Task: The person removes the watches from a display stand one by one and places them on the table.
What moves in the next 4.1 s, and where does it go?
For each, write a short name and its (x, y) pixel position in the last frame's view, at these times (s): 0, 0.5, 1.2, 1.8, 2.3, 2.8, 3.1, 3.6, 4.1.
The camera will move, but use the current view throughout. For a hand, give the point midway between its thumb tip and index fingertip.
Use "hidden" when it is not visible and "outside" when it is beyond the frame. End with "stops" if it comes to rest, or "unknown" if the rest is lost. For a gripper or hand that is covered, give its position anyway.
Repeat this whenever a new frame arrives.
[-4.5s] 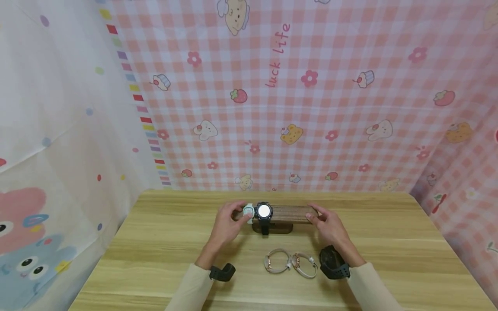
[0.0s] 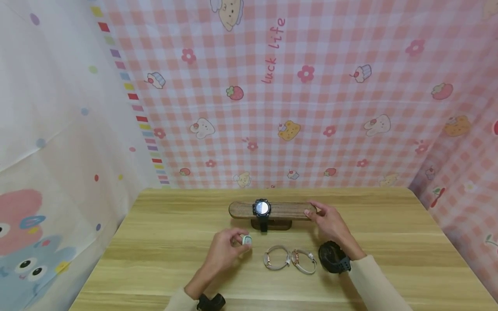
mint green watch: (247, 241) (250, 246) (254, 249) (255, 251) (255, 251) (247, 254) stops
left hand: (249, 237) (252, 242) (257, 245) (259, 247) (260, 246) (252, 232) (249, 219) (251, 206) (256, 203)

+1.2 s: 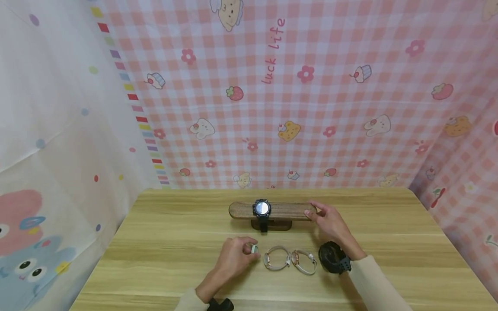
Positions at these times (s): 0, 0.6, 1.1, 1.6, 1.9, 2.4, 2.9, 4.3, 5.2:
black sports watch: (262, 210) (262, 210) (262, 210) (262, 210) (262, 210) (262, 210) (262, 210) (260, 211) (250, 211)
left hand: (257, 245) (259, 247) (260, 247) (252, 233) (249, 219) (251, 206) (256, 203) (260, 206) (251, 206)

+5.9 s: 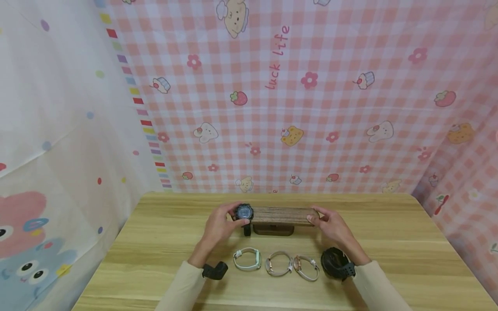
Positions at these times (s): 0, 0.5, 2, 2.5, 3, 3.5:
black sports watch: (244, 215) (240, 215) (215, 232) (217, 243) (220, 249) (222, 250)
left hand: (245, 209) (241, 209) (220, 228) (223, 239) (225, 244) (227, 245)

